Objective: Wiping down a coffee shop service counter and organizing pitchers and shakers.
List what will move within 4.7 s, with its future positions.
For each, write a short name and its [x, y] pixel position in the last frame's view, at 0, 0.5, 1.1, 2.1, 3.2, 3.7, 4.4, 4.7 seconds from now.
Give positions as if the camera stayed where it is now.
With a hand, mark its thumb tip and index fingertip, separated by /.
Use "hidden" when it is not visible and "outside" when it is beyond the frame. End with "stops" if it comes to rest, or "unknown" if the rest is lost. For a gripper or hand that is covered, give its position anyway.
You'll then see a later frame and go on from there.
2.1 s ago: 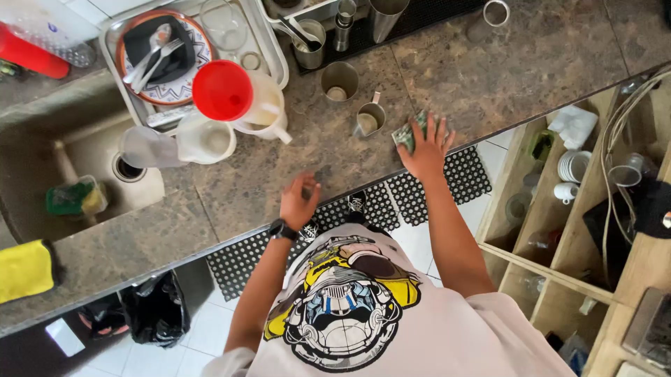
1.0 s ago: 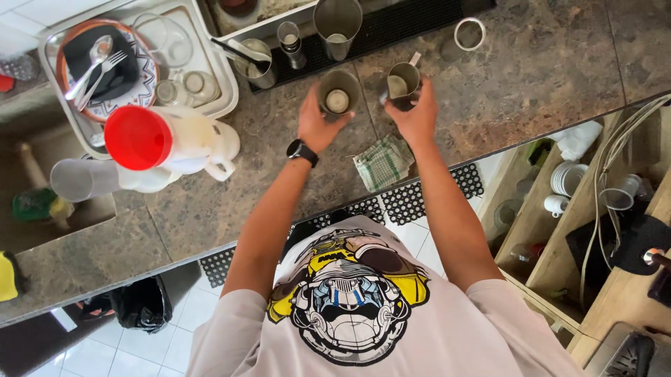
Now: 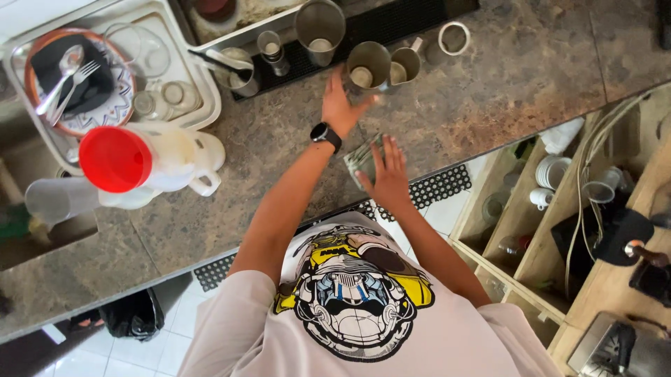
green and white checked cloth: [367, 161] [362, 169] [362, 169] [362, 169] [331, 186] [248, 217] [236, 219] [247, 211]
steel shaker tin: [367, 66] [344, 87] [344, 87] [344, 87] [344, 87] hidden hidden hidden
tall white pitcher with red funnel: [152, 159] [152, 159] [167, 161] [330, 90] [325, 82] stops
white plastic measuring jug: [128, 196] [128, 196] [111, 192] [250, 157] [269, 120] stops
tall translucent plastic cup: [59, 199] [59, 199] [59, 199] [59, 199] [59, 199] [50, 209] [164, 163] [197, 144]
left hand: [375, 98]/[343, 63] [229, 217]/[215, 213] [150, 208]/[113, 205] [245, 175]/[220, 154] [180, 214]/[161, 210] [101, 201]/[51, 200] [204, 177]/[177, 146] [231, 155]/[199, 120]
right hand: [357, 172]/[373, 142] [246, 206]/[240, 181] [214, 182]/[216, 190] [355, 128]/[349, 142] [310, 197]/[334, 162] [236, 225]/[245, 194] [226, 235]/[228, 206] [236, 228]/[237, 199]

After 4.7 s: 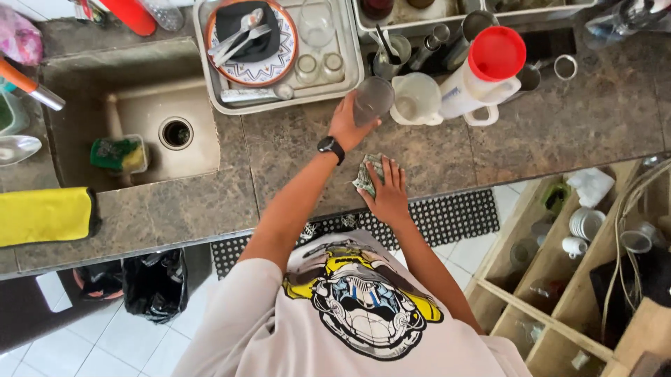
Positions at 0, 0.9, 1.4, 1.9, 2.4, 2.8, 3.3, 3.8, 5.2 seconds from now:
green and white checked cloth: [373, 175] [357, 180] [319, 185] [302, 177] [319, 168] [391, 161] [385, 172] [359, 182] [345, 155]
left hand: [381, 121]/[356, 89] [285, 196]/[265, 177] [275, 194]/[261, 175] stops
right hand: [358, 189]/[367, 162] [342, 201]/[346, 168] [304, 207]/[304, 176] [286, 205]/[284, 172] [299, 191]/[304, 159] [374, 167]/[387, 144] [368, 185]/[373, 161] [345, 200]/[344, 175] [325, 174]/[337, 146]

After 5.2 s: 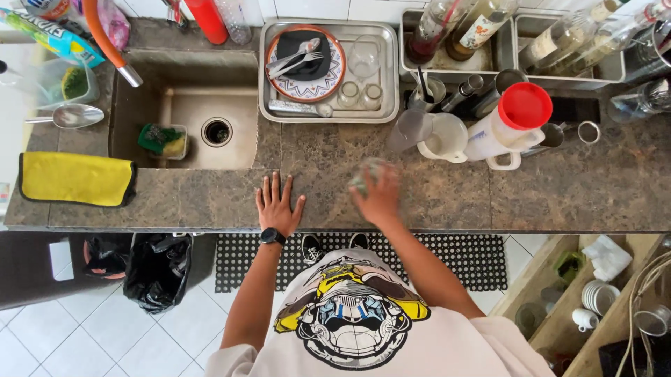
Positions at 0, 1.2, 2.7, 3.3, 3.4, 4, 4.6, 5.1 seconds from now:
green and white checked cloth: [369, 176] [361, 172] [361, 201] [361, 197] [380, 202] [376, 205] [325, 183] [290, 175]
left hand: [305, 197]/[291, 176] [301, 199]/[291, 178] [304, 199]/[292, 181] [304, 197]/[291, 179] [304, 197]/[292, 179] [304, 198]/[293, 181] [311, 203]/[299, 184] [315, 189]/[303, 168]
right hand: [350, 187]/[365, 164] [341, 180]/[355, 157] [349, 217]/[354, 189] [352, 212]/[359, 185] [369, 216]/[375, 190] [360, 219]/[365, 192] [353, 180]/[356, 159] [385, 192]/[400, 172]

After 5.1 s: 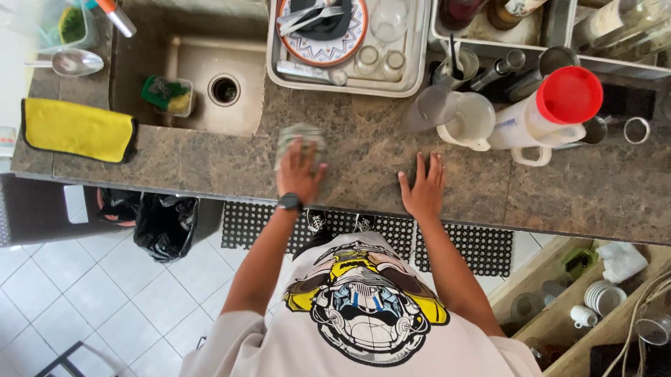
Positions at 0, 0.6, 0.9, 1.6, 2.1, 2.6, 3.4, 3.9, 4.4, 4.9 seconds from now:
green and white checked cloth: [300, 146] [325, 139] [298, 116] [318, 130] [286, 170] [339, 163] [343, 164] [304, 136] [287, 154] [331, 165]
left hand: [325, 164]/[314, 140] [344, 158]/[338, 133] [324, 131]/[311, 107] [344, 147]/[336, 121] [315, 181]/[300, 157] [360, 186]/[359, 161] [359, 185]/[362, 163] [329, 148]/[322, 127] [310, 168]/[302, 147] [349, 183]/[349, 160]

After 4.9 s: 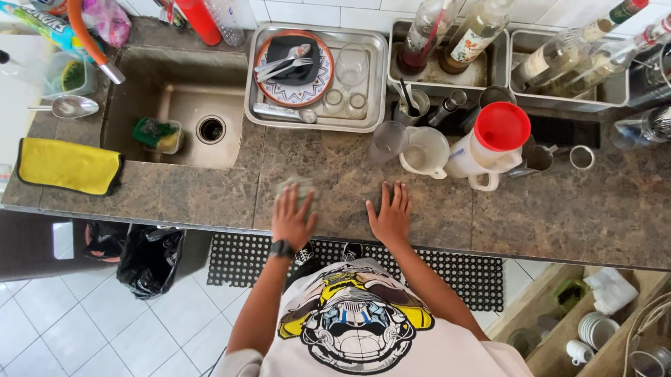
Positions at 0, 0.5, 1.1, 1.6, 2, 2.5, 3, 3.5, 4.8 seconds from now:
green and white checked cloth: [297, 195] [249, 176] [191, 189] [267, 197] [266, 162] [258, 183] [310, 192] [302, 157] [433, 202]
left hand: [315, 212]/[314, 191] [273, 184]/[262, 165] [217, 198]/[205, 179] [285, 217]/[283, 197] [288, 177]/[283, 155] [278, 200]/[272, 178] [325, 214]/[326, 191] [322, 173]/[316, 151] [347, 204]/[342, 184]
right hand: [368, 202]/[384, 184] [370, 201]/[386, 183] [367, 202]/[381, 185] [367, 201]/[382, 183] [369, 201]/[384, 183] [374, 201]/[385, 183] [373, 202]/[384, 183] [372, 202]/[386, 185] [415, 210]/[426, 194]

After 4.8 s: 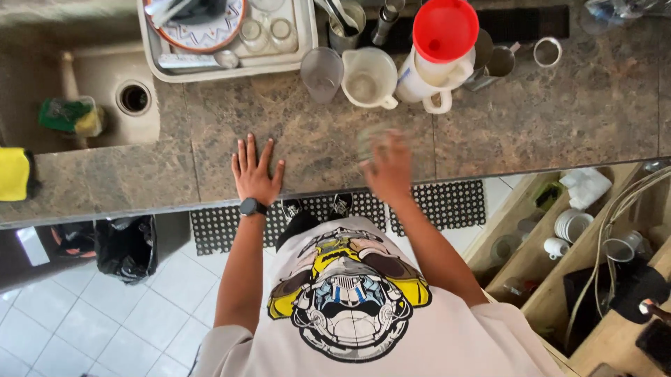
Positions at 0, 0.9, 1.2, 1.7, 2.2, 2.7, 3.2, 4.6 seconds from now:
green and white checked cloth: [379, 145] [380, 156] [463, 137] [398, 144] [319, 162] [331, 144] [356, 147] [376, 146]
left hand: [284, 163]/[273, 141] [280, 165]/[273, 145] [279, 165]/[271, 145] [277, 167]/[268, 145] [251, 168]/[235, 147] [224, 175]/[213, 153] stops
right hand: [361, 157]/[370, 137] [366, 169]/[372, 148] [441, 139]/[460, 123] [383, 155]/[393, 137] [313, 179]/[312, 157] [313, 158]/[323, 139] [347, 159]/[353, 137] [360, 150]/[371, 135]

